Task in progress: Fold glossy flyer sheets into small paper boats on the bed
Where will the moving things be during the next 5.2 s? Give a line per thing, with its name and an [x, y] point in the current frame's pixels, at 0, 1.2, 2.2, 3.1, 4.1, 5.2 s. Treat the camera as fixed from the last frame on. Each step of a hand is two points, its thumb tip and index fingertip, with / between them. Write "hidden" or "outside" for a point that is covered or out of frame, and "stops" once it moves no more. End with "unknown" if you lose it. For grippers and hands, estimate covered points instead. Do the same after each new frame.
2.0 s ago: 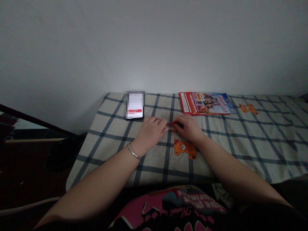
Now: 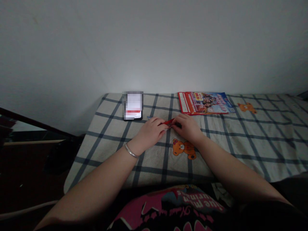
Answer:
right hand: [173, 126]/[173, 126] [176, 123]/[175, 120] [178, 122]/[177, 121] [179, 124]/[176, 121] [180, 124]/[172, 121] [175, 120]/[173, 122]

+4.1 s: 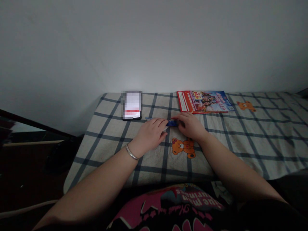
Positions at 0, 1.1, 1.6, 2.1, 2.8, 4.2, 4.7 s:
left hand: [166, 133]/[168, 122] [167, 132]/[169, 126] [169, 133]/[170, 125] [168, 133]/[168, 123] [167, 131]/[168, 125] [164, 130]/[164, 130] [160, 127]/[160, 114]
right hand: [180, 123]/[171, 120] [174, 119]/[172, 121] [174, 119]/[172, 121] [174, 119]/[172, 122] [174, 120]/[172, 122] [175, 123]/[171, 122] [177, 125]/[170, 125]

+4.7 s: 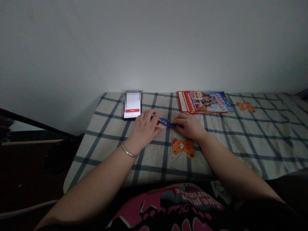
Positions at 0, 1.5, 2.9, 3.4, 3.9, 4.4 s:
folded glossy flyer sheet: [163, 121] [163, 120] [164, 122] [164, 121] [172, 120] [171, 119]
left hand: [160, 127]/[160, 114] [156, 119]/[157, 116] [166, 139]/[168, 123] [163, 134]/[167, 129] [166, 136]/[170, 129] [164, 136]/[166, 133]
right hand: [177, 125]/[170, 125] [174, 123]/[172, 122] [175, 126]/[170, 127] [175, 128]/[171, 129] [173, 129]/[172, 130] [170, 129]/[172, 128]

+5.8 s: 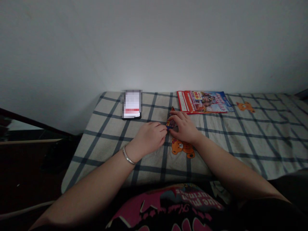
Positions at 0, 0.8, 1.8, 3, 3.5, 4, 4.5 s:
left hand: [164, 135]/[166, 134] [162, 136]/[167, 132] [160, 129]/[164, 125] [167, 129]/[170, 118] [167, 129]/[167, 112] [163, 127]/[166, 111] [161, 126]/[167, 114]
right hand: [171, 129]/[169, 121] [171, 127]/[172, 109] [173, 123]/[171, 112] [169, 124]/[167, 107] [168, 125]/[166, 108] [171, 125]/[166, 109] [172, 125]/[167, 107]

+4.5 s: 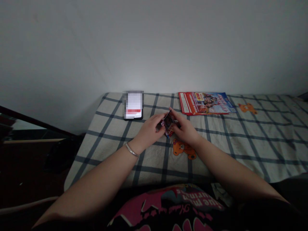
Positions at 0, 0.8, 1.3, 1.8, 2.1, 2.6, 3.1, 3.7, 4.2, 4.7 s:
folded glossy flyer sheet: [167, 123] [169, 128] [169, 129] [168, 126] [166, 125] stops
left hand: [163, 127]/[169, 115] [161, 128]/[170, 121] [164, 131]/[172, 125] [162, 127]/[165, 120] [159, 123]/[161, 121] [158, 126]/[159, 126] [158, 126]/[159, 126] [158, 127]/[159, 126] [162, 130]/[162, 126] [166, 131]/[166, 123]
right hand: [174, 126]/[169, 108] [176, 126]/[168, 123] [179, 128]/[170, 126] [175, 126]/[174, 126] [176, 126]/[175, 129] [175, 129]/[171, 130] [172, 132]/[168, 130] [172, 133]/[169, 135] [173, 133]/[172, 135] [173, 130]/[168, 127]

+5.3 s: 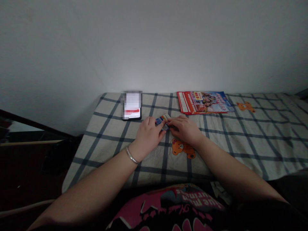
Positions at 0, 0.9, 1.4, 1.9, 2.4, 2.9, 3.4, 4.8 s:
folded glossy flyer sheet: [163, 123] [165, 123] [166, 123] [164, 123] [165, 122] [164, 121] [164, 123] [165, 129]
left hand: [164, 131]/[164, 123] [164, 131]/[165, 123] [165, 132]/[165, 123] [162, 131]/[161, 123] [162, 131]/[162, 122] [159, 131]/[160, 121] [157, 127]/[162, 121] [159, 129]/[156, 130]
right hand: [172, 128]/[168, 127] [171, 124]/[166, 117] [176, 127]/[174, 126] [177, 128]/[172, 127] [172, 133]/[165, 131] [171, 136]/[162, 132] [172, 130]/[166, 126] [172, 130]/[171, 131]

